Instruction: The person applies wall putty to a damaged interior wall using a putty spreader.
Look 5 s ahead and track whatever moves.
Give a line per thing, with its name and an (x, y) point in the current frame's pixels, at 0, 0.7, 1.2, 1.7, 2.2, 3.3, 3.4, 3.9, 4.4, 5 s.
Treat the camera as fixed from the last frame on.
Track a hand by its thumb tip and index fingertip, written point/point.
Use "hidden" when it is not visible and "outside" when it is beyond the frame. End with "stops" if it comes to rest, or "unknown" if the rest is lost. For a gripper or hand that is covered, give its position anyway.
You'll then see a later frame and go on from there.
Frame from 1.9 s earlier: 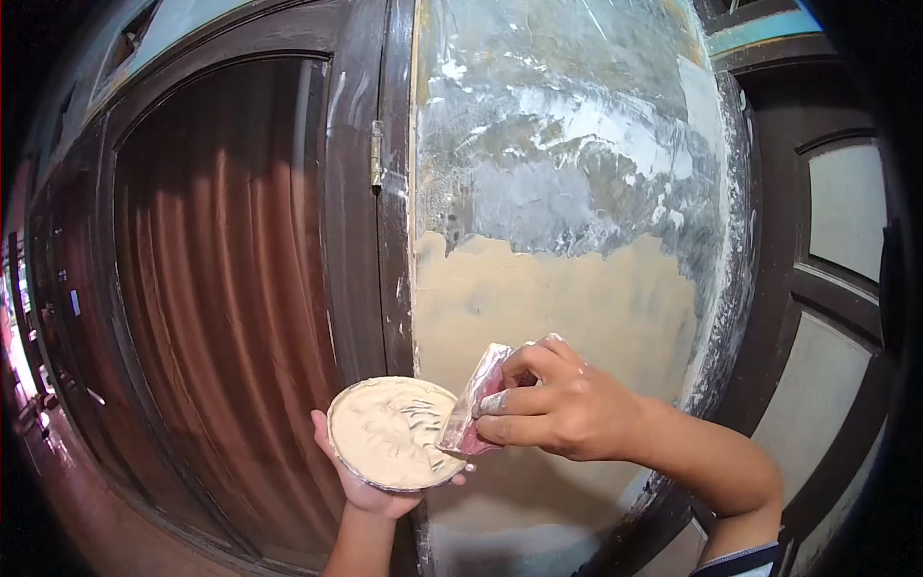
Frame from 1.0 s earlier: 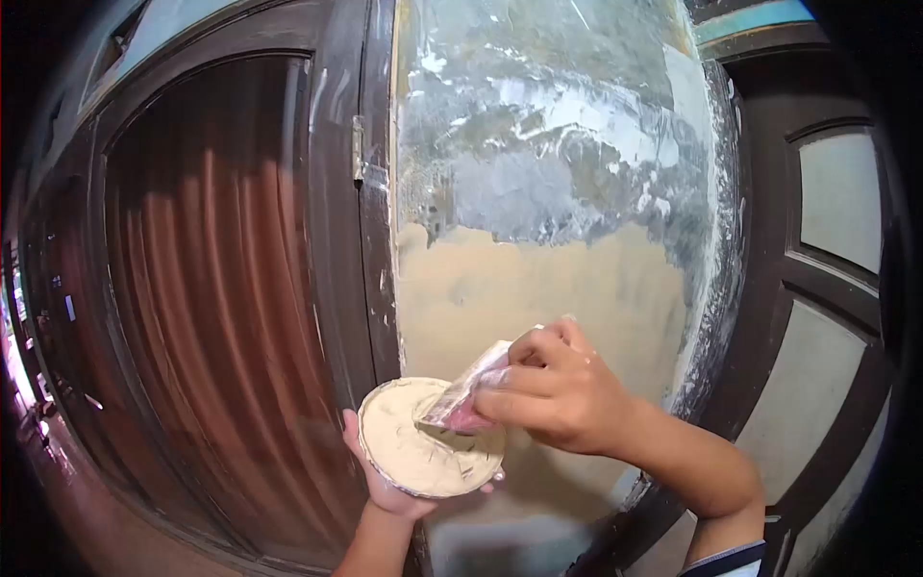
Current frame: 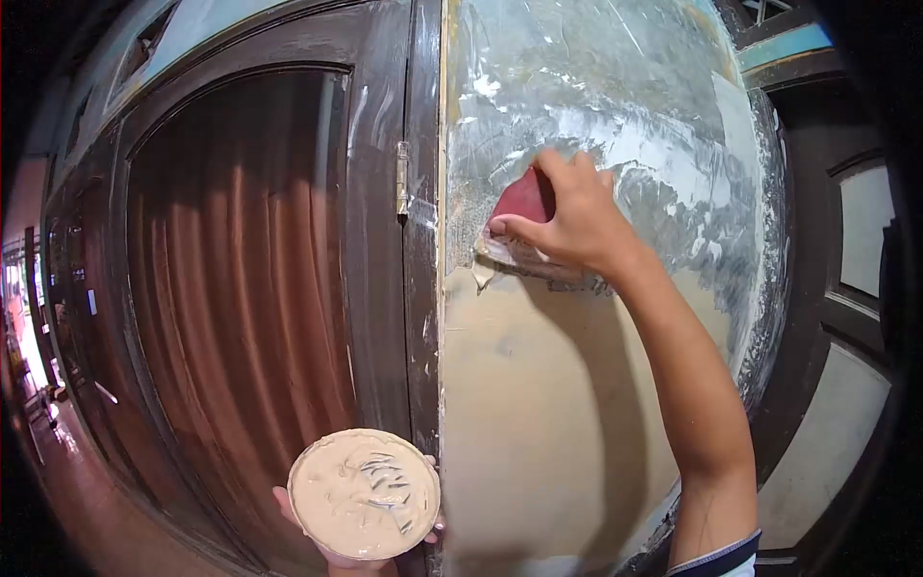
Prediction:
round tub of beige putty: (363, 495) (358, 494) (346, 501) (324, 511) (308, 528) (307, 536) (305, 534) (301, 536) (351, 526) (424, 530)
red plastic putty spreader: (522, 225) (508, 241) (497, 256) (510, 214) (481, 287) (515, 263) (483, 374) (492, 416) (549, 351) (512, 470)
left hand: (266, 484)/(377, 438) (266, 485)/(369, 439) (254, 490)/(358, 446) (236, 495)/(332, 456) (219, 520)/(313, 469) (221, 525)/(311, 484) (221, 525)/(310, 484) (217, 525)/(306, 485) (264, 499)/(380, 479) (319, 490)/(447, 475)
right hand: (501, 225)/(537, 185) (482, 252)/(517, 208) (468, 271)/(505, 223) (483, 217)/(528, 182) (460, 307)/(493, 256) (485, 269)/(535, 238) (465, 391)/(499, 354) (478, 426)/(513, 402) (571, 355)/(568, 340) (529, 524)/(509, 514)

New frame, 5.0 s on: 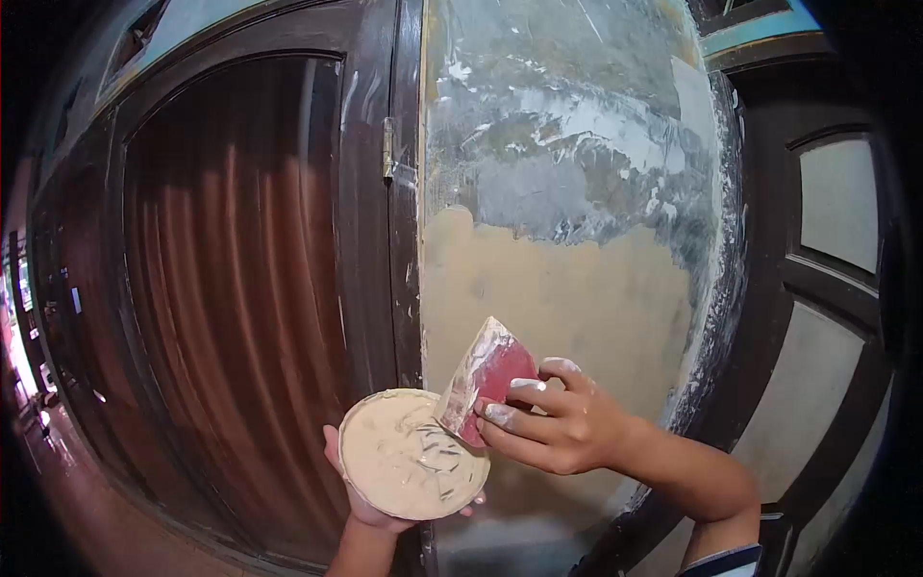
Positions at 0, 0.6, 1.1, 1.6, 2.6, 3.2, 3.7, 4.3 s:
round tub of beige putty: (412, 454) (469, 461) (480, 447) (458, 428) (386, 459) (373, 458) (367, 460) (378, 464)
red plastic putty spreader: (487, 384) (515, 392) (512, 387) (527, 206) (521, 172) (499, 191) (505, 166) (489, 158)
left hand: (316, 423)/(431, 399) (370, 428)/(483, 399) (388, 419)/(495, 389) (366, 410)/(480, 379) (299, 461)/(382, 413) (280, 457)/(373, 407) (275, 461)/(367, 406) (288, 471)/(377, 416)
right hand: (507, 437)/(488, 425) (536, 445)/(520, 426) (539, 424)/(524, 403) (542, 192)/(531, 162) (501, 164)/(520, 139) (489, 173)/(509, 143) (489, 155)/(515, 126) (477, 147)/(503, 123)

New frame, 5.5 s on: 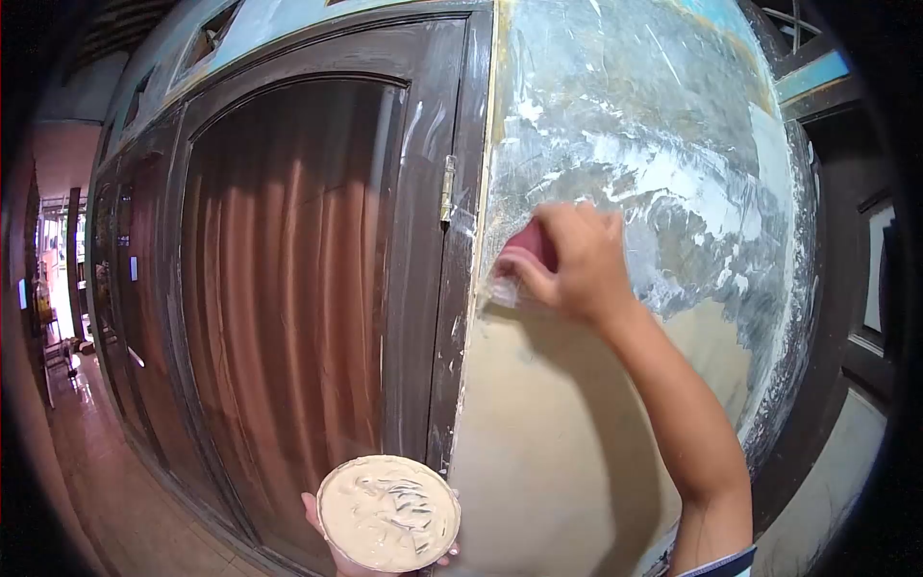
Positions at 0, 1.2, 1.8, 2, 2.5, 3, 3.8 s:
round tub of beige putty: (388, 514) (377, 519) (375, 523) (370, 527) (417, 509) (497, 513) outside
red plastic putty spreader: (522, 261) (586, 248) (598, 259) (575, 301) (598, 332) (598, 492) (727, 541)
left hand: (307, 494)/(390, 470) (303, 499)/(383, 482) (297, 507)/(387, 494) (310, 501)/(397, 493) (327, 471)/(455, 466) (408, 467)/(533, 466) (548, 569)/(674, 531)
right hand: (507, 261)/(535, 224) (574, 227)/(606, 201) (568, 268)/(599, 236) (560, 296)/(590, 262) (609, 326)/(617, 298) (613, 534)/(592, 520) (740, 561)/(739, 552)

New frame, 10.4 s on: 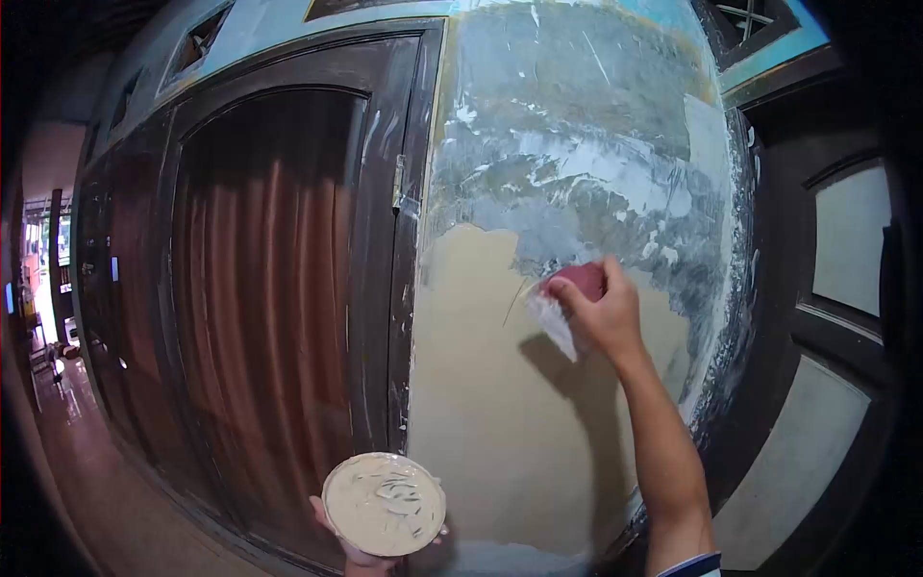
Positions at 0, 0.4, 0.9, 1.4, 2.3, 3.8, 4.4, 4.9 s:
round tub of beige putty: (384, 503) (456, 516) (496, 554) (524, 561) (513, 562) (421, 509) (445, 525) (446, 524)
red plastic putty spreader: (568, 301) (507, 490) (571, 523) (578, 556) (581, 525) (604, 305) (612, 293) (597, 305)
left hand: (310, 489)/(405, 461) (387, 499)/(467, 483) (433, 540)/(508, 528) (467, 540)/(542, 538) (450, 552)/(526, 537) (354, 497)/(431, 479) (377, 515)/(446, 487) (376, 517)/(442, 486)
right hand: (552, 289)/(578, 284) (490, 478)/(510, 473) (581, 520)/(584, 514) (595, 569)/(580, 562) (600, 530)/(595, 523) (596, 299)/(618, 272) (601, 294)/(623, 265) (590, 300)/(612, 273)

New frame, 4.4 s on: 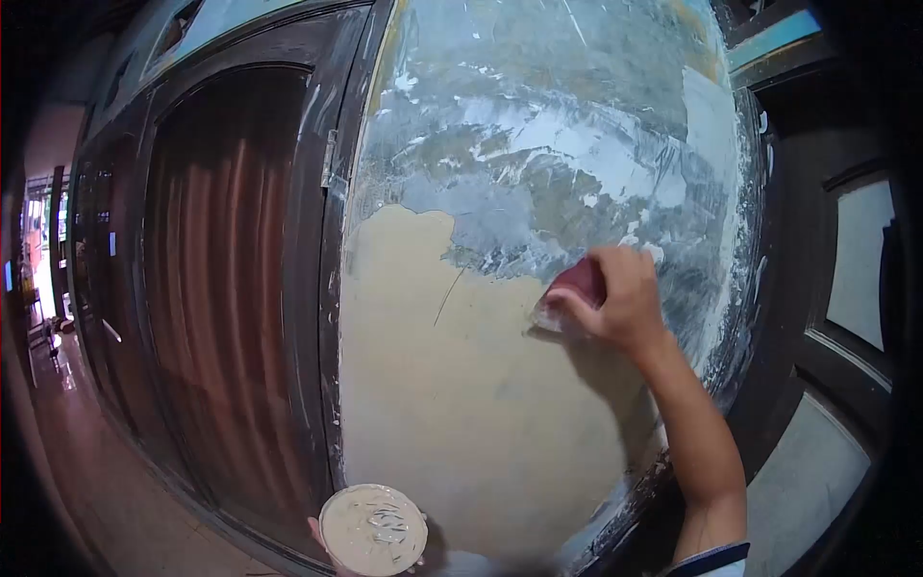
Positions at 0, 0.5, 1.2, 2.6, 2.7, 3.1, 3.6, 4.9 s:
round tub of beige putty: (372, 529) (372, 529) (369, 519) (365, 467) (368, 472) (396, 481) (417, 471) (372, 478)
red plastic putty spreader: (570, 296) (549, 309) (545, 319) (650, 284) (638, 318) (668, 281) (525, 435) (496, 330)
left hand: (303, 509)/(377, 490) (302, 511)/(373, 489) (297, 499)/(369, 481) (282, 447)/(377, 421) (286, 450)/(379, 422) (304, 459)/(416, 431) (324, 434)/(443, 421) (291, 430)/(406, 435)
right hand: (556, 296)/(587, 261) (541, 303)/(572, 271) (537, 308)/(570, 278) (634, 285)/(667, 264) (625, 315)/(657, 287) (669, 271)/(689, 254) (556, 480)/(525, 468) (519, 328)/(517, 301)

